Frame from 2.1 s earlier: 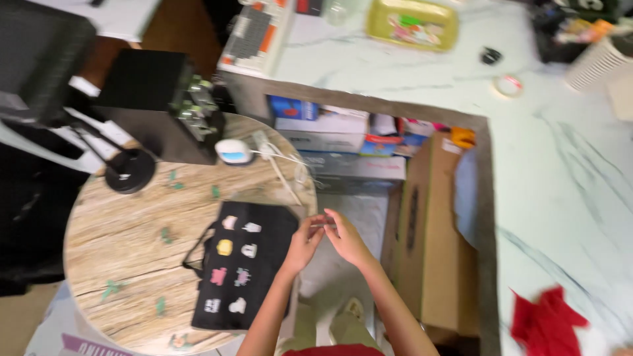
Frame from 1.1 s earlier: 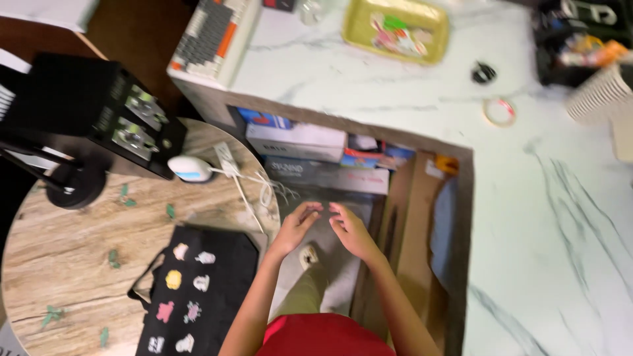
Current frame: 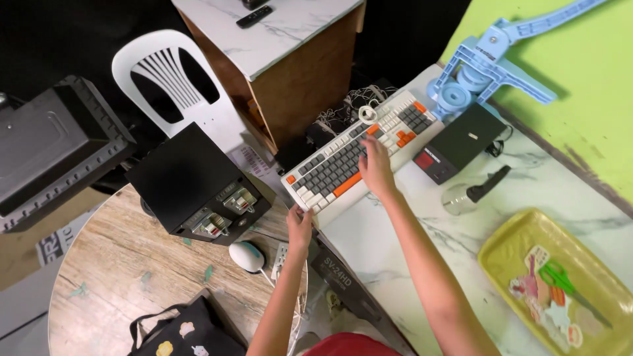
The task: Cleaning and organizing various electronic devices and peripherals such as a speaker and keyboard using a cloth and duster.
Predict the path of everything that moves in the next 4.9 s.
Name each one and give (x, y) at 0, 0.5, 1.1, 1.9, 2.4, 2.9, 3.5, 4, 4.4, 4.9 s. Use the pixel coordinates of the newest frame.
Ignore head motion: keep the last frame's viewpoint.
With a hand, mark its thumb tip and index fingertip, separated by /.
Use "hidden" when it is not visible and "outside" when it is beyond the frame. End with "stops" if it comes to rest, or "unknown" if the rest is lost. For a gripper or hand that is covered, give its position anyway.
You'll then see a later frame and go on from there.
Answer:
white, grey and orange keyboard: (361, 156) (355, 153) (339, 200) (387, 240) (399, 220) (395, 219) (331, 288) outside outside (88, 331)
left hand: (310, 208)/(304, 206) (306, 198)/(306, 197) (272, 248)/(273, 243) (301, 242)/(302, 239) (316, 212)/(306, 209) (334, 237)/(336, 238) (269, 303)/(276, 295) outside outside (109, 347)/(117, 340)
right hand: (361, 157)/(363, 140) (358, 129)/(362, 121) (348, 176)/(347, 169) (411, 235)/(412, 226) (456, 218)/(474, 205) (419, 203)/(426, 193) (362, 260)/(365, 253) (209, 327)/(211, 328) (119, 331)/(129, 322) (111, 307)/(117, 294)

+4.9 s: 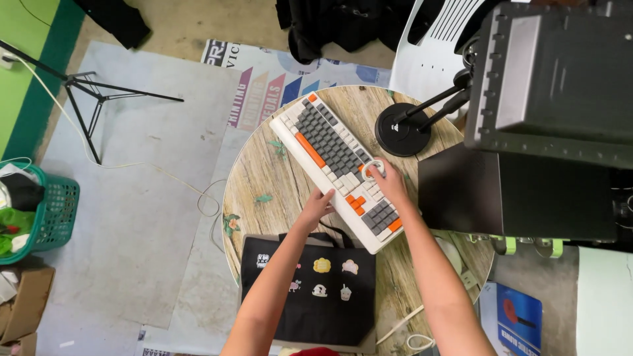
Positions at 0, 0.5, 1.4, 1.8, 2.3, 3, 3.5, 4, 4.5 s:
white, grey and orange keyboard: (341, 170) (329, 152) (329, 164) (492, 146) stops
left hand: (332, 190)/(333, 188) (335, 180)/(339, 185) (351, 187)/(358, 195) (353, 204)/(353, 198) (496, 251)/(499, 238) outside outside outside outside
right hand: (371, 166)/(375, 158) (348, 142)/(348, 131) (350, 158)/(352, 133) (359, 211)/(365, 185) (503, 272)/(516, 234) outside outside outside outside

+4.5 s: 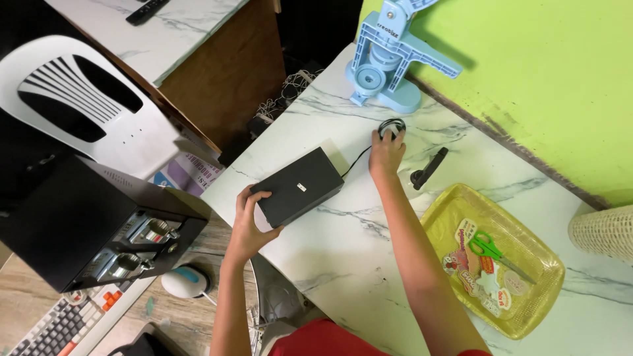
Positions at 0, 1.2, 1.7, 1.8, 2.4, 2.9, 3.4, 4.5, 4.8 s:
black box-shaped voltage regulator: (296, 188) (299, 199) (299, 199) (299, 199) (299, 199) (299, 199) (299, 199) (324, 179) (333, 192)
black power cord of the regulator: (392, 129) (379, 323) (360, 323) (360, 316) (351, 305) (339, 290) (345, 288) (316, 285) (298, 296)
small strip of masking tape: hidden (364, 281) (355, 285) (359, 269) (343, 286) (341, 276) (362, 268) (336, 259) (320, 263)
left hand: (281, 228)/(268, 193) (356, 258)/(365, 260) (340, 268)/(345, 271) (341, 267)/(347, 269) (335, 251)/(341, 265) (319, 241)/(330, 248) (337, 243)/(339, 255) (302, 249)/(308, 261) (284, 259)/(289, 267)
right hand: (379, 143)/(377, 129) (375, 287)/(377, 271) (366, 280)/(360, 270) (367, 271)/(360, 262) (352, 232)/(348, 235) (346, 238)/(341, 244) (343, 238)/(341, 241) (332, 209)/(353, 199) (318, 247)/(312, 238)

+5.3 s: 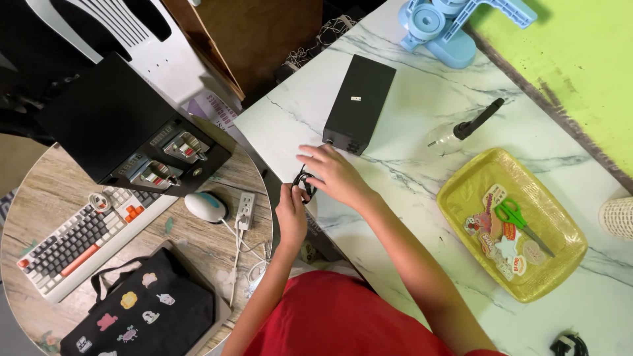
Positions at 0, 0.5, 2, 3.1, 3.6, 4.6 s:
black power cord of the regulator: (305, 185) (311, 165) (321, 176) (318, 186) (329, 192) (334, 201)
small strip of masking tape: hidden hidden hidden (361, 173) (374, 203) hidden
left hand: (295, 187)/(298, 192) (308, 178)/(311, 175) (315, 178)/(322, 164) (309, 174)/(321, 172) (322, 179)/(333, 179) (318, 191)/(323, 190)
right hand: (308, 179)/(299, 159) (322, 177)/(318, 170) (333, 176)/(332, 173) (366, 173)/(365, 175) (375, 205)/(376, 198) (350, 197)/(349, 197)

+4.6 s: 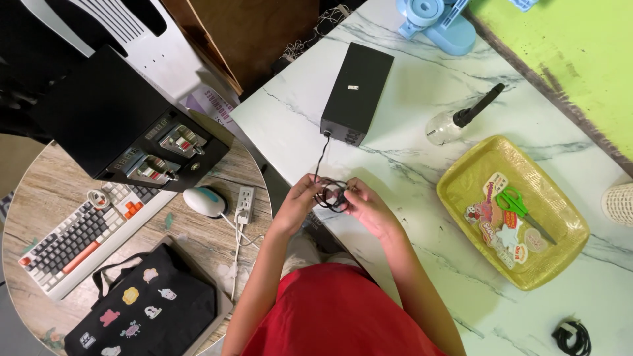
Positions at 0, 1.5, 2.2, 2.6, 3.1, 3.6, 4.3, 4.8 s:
black power cord of the regulator: (333, 195) (295, 173) (327, 179) (291, 180) (304, 192) (291, 190) (300, 162) (337, 164)
left hand: (317, 184)/(322, 183) (308, 187)/(322, 190) (295, 182)/(299, 175) (257, 186)/(273, 198) (297, 200)/(303, 218) (285, 176)/(290, 189) (282, 149)/(292, 151) (339, 166)/(331, 183)
right hand: (349, 191)/(349, 191) (317, 233)/(313, 220) (313, 220)/(317, 215) (305, 186)/(306, 184) (304, 181)/(316, 174) (293, 200)/(299, 196) (324, 171)/(317, 168) (347, 163)/(346, 159)

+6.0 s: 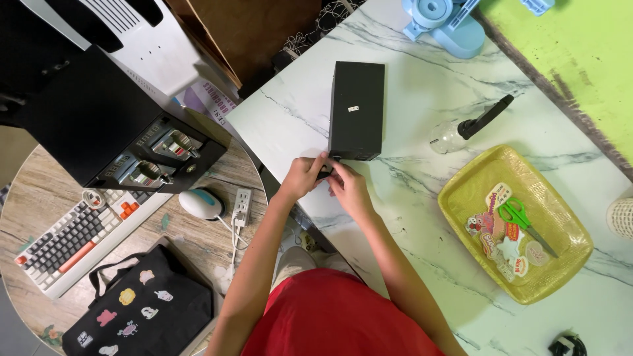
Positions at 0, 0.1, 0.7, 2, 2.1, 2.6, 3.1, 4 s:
left hand: (326, 153)/(319, 181) (326, 153)/(319, 181) (327, 167)/(319, 158) (321, 168)/(318, 163) (319, 167)/(316, 163) (324, 169)/(321, 162) (325, 170)/(321, 163) (329, 178)/(324, 165)
right hand: (329, 178)/(326, 161) (329, 178)/(326, 162) (331, 172)/(331, 168) (330, 169)/(329, 160) (349, 172)/(345, 165) (360, 193)/(356, 191) (342, 171)/(343, 167) (329, 165)/(330, 162)

